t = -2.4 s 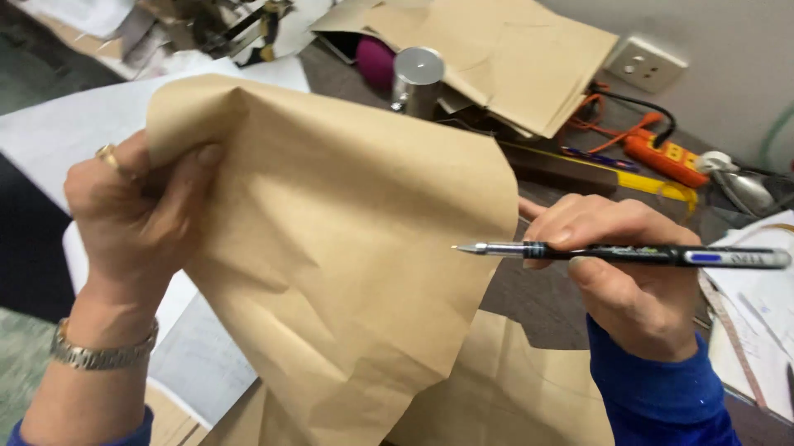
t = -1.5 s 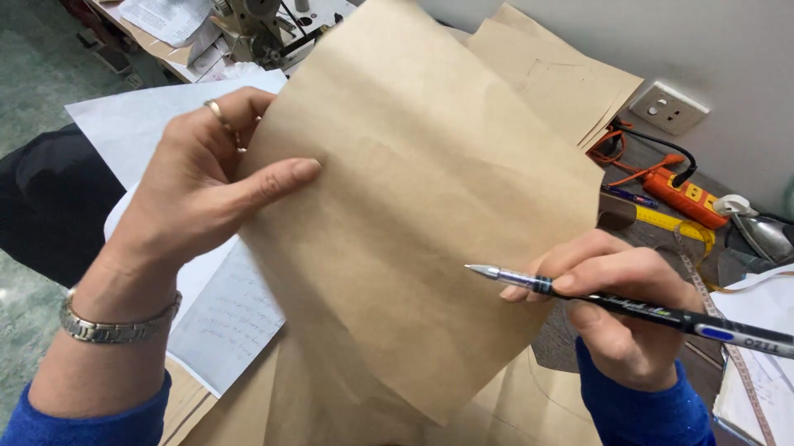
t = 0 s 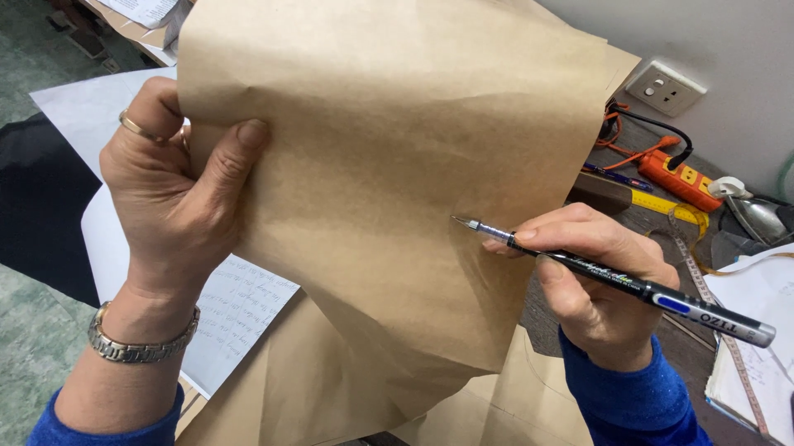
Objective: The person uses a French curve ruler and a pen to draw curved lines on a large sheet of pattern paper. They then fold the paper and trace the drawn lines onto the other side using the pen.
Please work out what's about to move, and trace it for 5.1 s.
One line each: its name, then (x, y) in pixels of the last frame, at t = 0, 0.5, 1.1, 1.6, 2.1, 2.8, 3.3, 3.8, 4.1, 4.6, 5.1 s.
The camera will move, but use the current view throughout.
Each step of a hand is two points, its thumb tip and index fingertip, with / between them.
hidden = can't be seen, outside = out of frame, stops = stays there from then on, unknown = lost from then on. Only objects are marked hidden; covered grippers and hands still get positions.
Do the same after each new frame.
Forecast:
left hand: (255, 119)/(224, 124) (252, 120)/(221, 122) (250, 118)/(220, 122) (250, 116)/(219, 119) (246, 112)/(213, 122) (252, 116)/(219, 121) (248, 117)/(216, 115) (248, 119)/(209, 120) (245, 118)/(209, 117) (260, 122)/(227, 120) (263, 119)/(230, 111)
right hand: (537, 249)/(526, 238) (536, 245)/(526, 238) (536, 250)/(522, 239) (532, 248)/(520, 237) (539, 254)/(519, 249) (545, 257)/(529, 251) (541, 262)/(519, 258) (542, 267)/(519, 260) (541, 271)/(517, 266) (550, 284)/(525, 274) (538, 294)/(514, 289)

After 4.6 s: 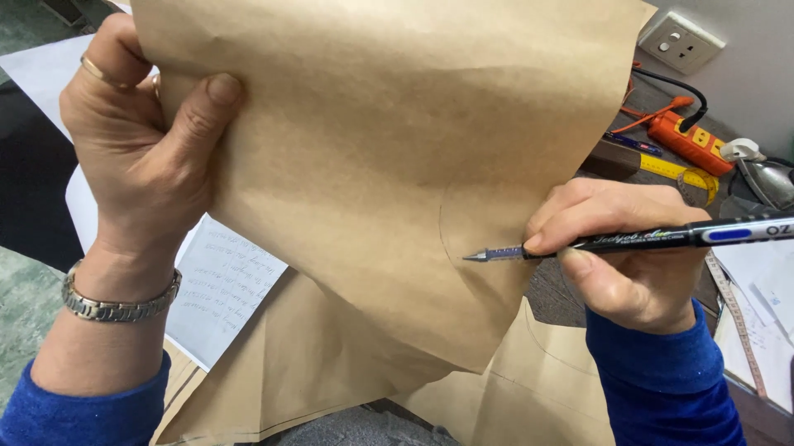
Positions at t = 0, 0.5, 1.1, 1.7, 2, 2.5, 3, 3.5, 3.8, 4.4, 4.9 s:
black and silver pen: (639, 240) (631, 247) (627, 245) (623, 245) (627, 245) (624, 245) (624, 245) (630, 254) stops
left hand: (231, 73)/(194, 72) (235, 70)/(197, 60) (238, 72)/(203, 56) (235, 69)/(196, 54) (240, 68)/(201, 53) (236, 69)/(198, 54) (239, 70)/(201, 55) stops
right hand: (562, 251)/(533, 241) (547, 262)/(521, 257) (539, 261)/(514, 260) (532, 263)/(510, 258) (534, 264)/(515, 264) (527, 262)/(508, 263) (528, 266)/(510, 269) (540, 278)/(516, 278) (538, 275)/(515, 278) (537, 282)/(516, 287) (535, 280)/(518, 288)

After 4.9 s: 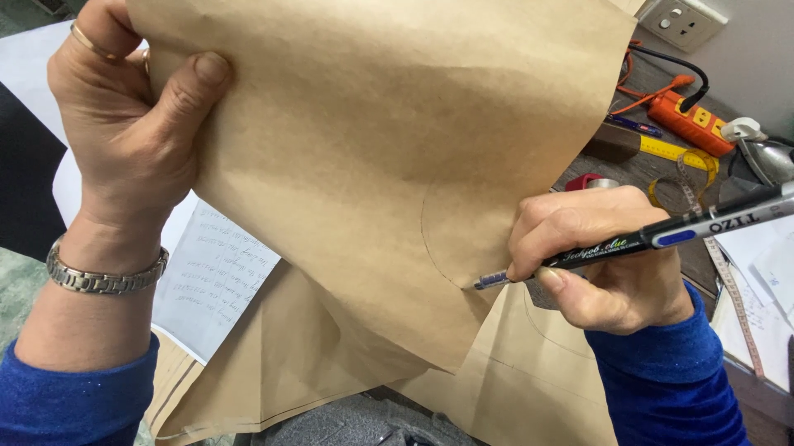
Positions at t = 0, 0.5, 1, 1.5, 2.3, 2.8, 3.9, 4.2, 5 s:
black and silver pen: (630, 242) (631, 245) (632, 246) (634, 246) (632, 246) (615, 219) (602, 248) (603, 244) (602, 232)
large brown pattern paper sheet: (381, 173) (381, 174) (381, 174) (381, 174) (379, 173) (377, 157) (376, 177) (376, 176) (371, 170)
left hand: (220, 57)/(181, 34) (220, 54)/(181, 34) (220, 54)/(182, 31) (217, 55)/(176, 38) (219, 54)/(184, 30) (241, 84)/(220, 74) (237, 103)/(232, 102) (238, 103)/(233, 101) (240, 103)/(233, 95)
right hand: (535, 270)/(517, 278) (539, 275)/(521, 286) (536, 272)/(524, 290) (537, 271)/(528, 292) (536, 278)/(526, 295) (542, 227)/(533, 200) (528, 226)/(516, 214) (527, 223)/(515, 209) (530, 207)/(524, 195)

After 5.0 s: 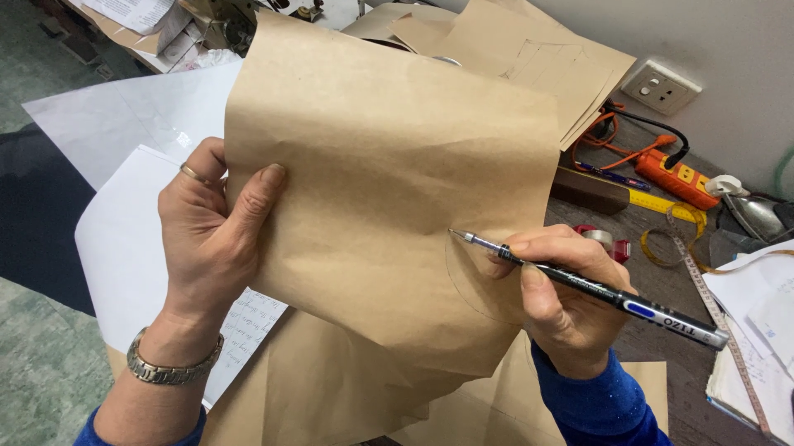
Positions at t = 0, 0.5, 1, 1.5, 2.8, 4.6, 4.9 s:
black and silver pen: (588, 286) (588, 280) (586, 273) (585, 268) outside (690, 335) (664, 339)
large brown pattern paper sheet: (385, 227) (383, 224) (380, 226) (379, 227) (560, 331) (472, 190) (464, 228)
left hand: (276, 168)/(269, 161) (273, 168)/(265, 166) (274, 170)/(266, 167) (273, 171)/(268, 166) (638, 251)/(629, 233) unknown
right hand: (524, 262)/(519, 251) (523, 258)/(520, 242) (528, 251)/(529, 241) (525, 249)/(529, 232) (718, 369)/(751, 365) (662, 304)/(679, 315) (646, 314)/(660, 324)

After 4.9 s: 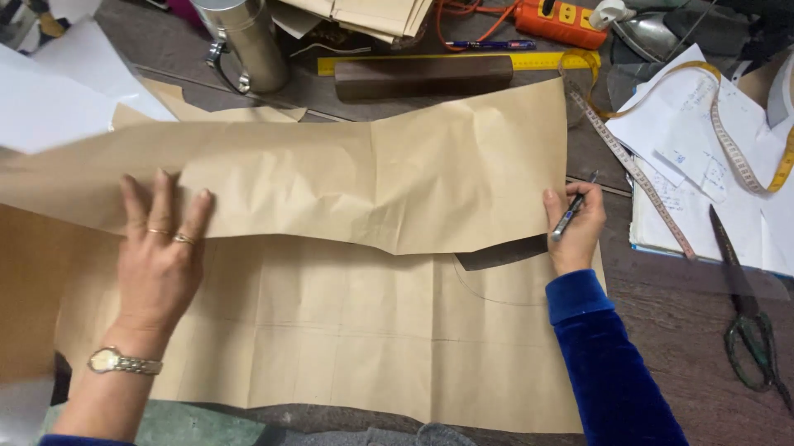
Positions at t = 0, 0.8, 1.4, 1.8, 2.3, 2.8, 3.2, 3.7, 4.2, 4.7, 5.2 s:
black and silver pen: (572, 209) (580, 204) (605, 207) (595, 217) (581, 226) (578, 240) (577, 246) (587, 242) (480, 262) (440, 279) (468, 273)
large brown pattern paper sheet: (323, 177) (342, 164) (365, 167) (364, 169) (370, 152) (367, 165) (369, 167) (375, 154) (372, 153) (364, 155) (364, 158)
left hand: (187, 225)/(206, 194) (263, 241)/(262, 199) (293, 247)/(299, 204) (299, 246)/(294, 197) (296, 192)/(318, 159) (340, 221)/(331, 176) (416, 247)/(451, 225) (403, 233)/(428, 216) (405, 240)/(424, 218) (397, 241)/(414, 220) (392, 243)/(412, 226)
right hand: (550, 190)/(566, 195) (573, 184)/(588, 189) (596, 192)/(609, 196) (589, 200)/(601, 206) (573, 209)/(584, 216) (572, 223)/(582, 230) (574, 228)/(582, 234) (581, 229)/(591, 234) (457, 252)/(478, 248) (411, 278)/(434, 248) (435, 275)/(461, 252)

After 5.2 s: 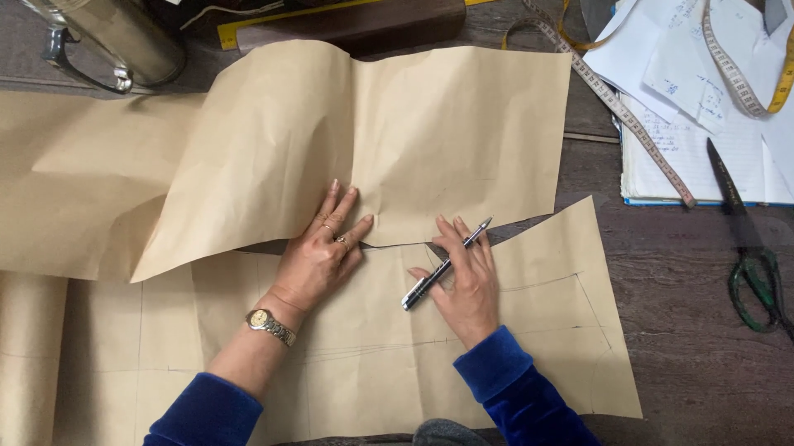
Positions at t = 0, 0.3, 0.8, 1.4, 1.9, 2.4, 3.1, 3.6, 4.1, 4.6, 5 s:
left hand: (353, 244)/(373, 220) (352, 246)/(371, 222) (365, 239)/(371, 219) stops

